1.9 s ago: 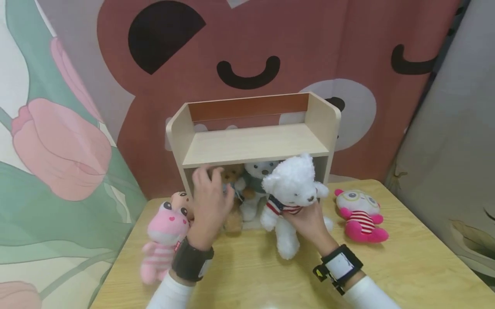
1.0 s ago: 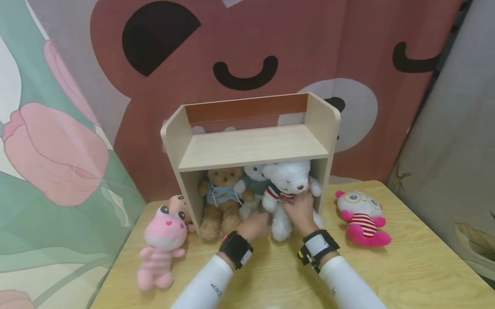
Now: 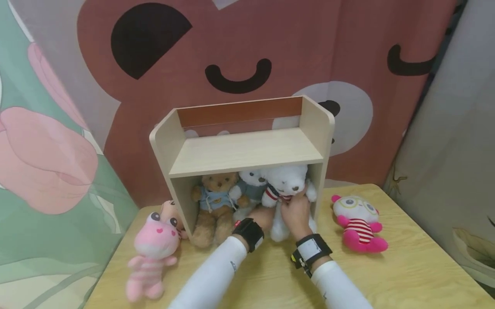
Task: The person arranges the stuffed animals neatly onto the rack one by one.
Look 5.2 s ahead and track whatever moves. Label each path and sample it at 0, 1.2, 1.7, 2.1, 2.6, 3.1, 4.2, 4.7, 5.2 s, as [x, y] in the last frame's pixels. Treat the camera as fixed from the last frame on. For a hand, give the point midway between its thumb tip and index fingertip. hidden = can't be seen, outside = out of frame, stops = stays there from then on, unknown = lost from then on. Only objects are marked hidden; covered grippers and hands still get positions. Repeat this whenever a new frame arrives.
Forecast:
white teddy bear in striped sweater: [288, 197] [287, 193] [287, 192] [288, 191] [290, 192] [291, 191] [290, 185] stops
left hand: [275, 216] [276, 210] [273, 208] [273, 199] [277, 195] [276, 194] [275, 193] [275, 197] [286, 199]
right hand: [296, 189] [293, 184] [293, 182] [293, 182] [297, 186] [298, 188] [294, 181] [290, 180] [290, 179]

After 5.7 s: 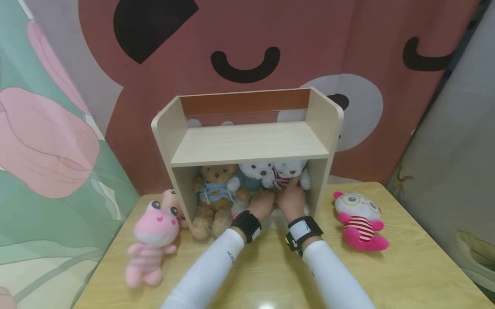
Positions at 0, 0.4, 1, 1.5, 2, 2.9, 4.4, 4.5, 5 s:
left hand: [278, 203] [266, 211] [224, 224] [224, 219] [224, 217] stops
right hand: [294, 180] [289, 195] [256, 211] [262, 214] [265, 208] [318, 158] [319, 152] stops

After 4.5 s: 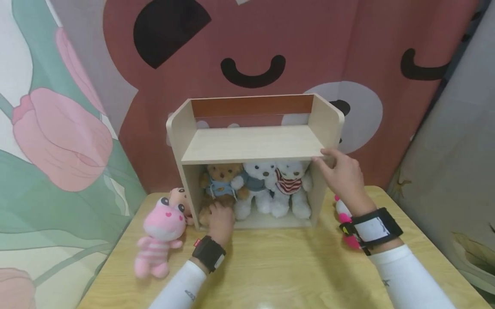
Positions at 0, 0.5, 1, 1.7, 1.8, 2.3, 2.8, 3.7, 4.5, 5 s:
pink striped hippo plush: [160, 238] [160, 238] [160, 238] [165, 229] [160, 232] [160, 237] [176, 243] [188, 264] [196, 154] [218, 117]
left hand: [229, 214] [229, 213] [228, 212] [170, 222] [160, 230] [163, 239] [175, 248] [183, 265] [187, 149] [212, 105]

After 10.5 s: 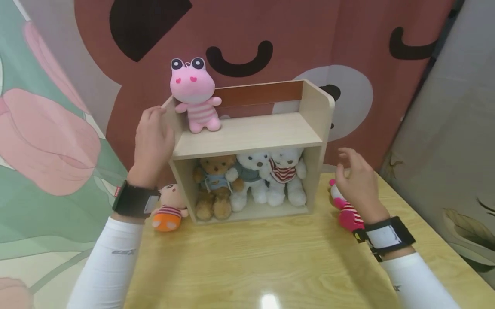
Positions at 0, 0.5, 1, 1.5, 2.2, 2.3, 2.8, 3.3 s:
pink and white panda plush with glasses: [346, 208] [348, 206] [350, 207] [357, 186] [308, 124] [282, 107] [240, 93] [234, 93]
right hand: [341, 158] [350, 194] [357, 197] [365, 182] [320, 117] [296, 99] [251, 80] [243, 78]

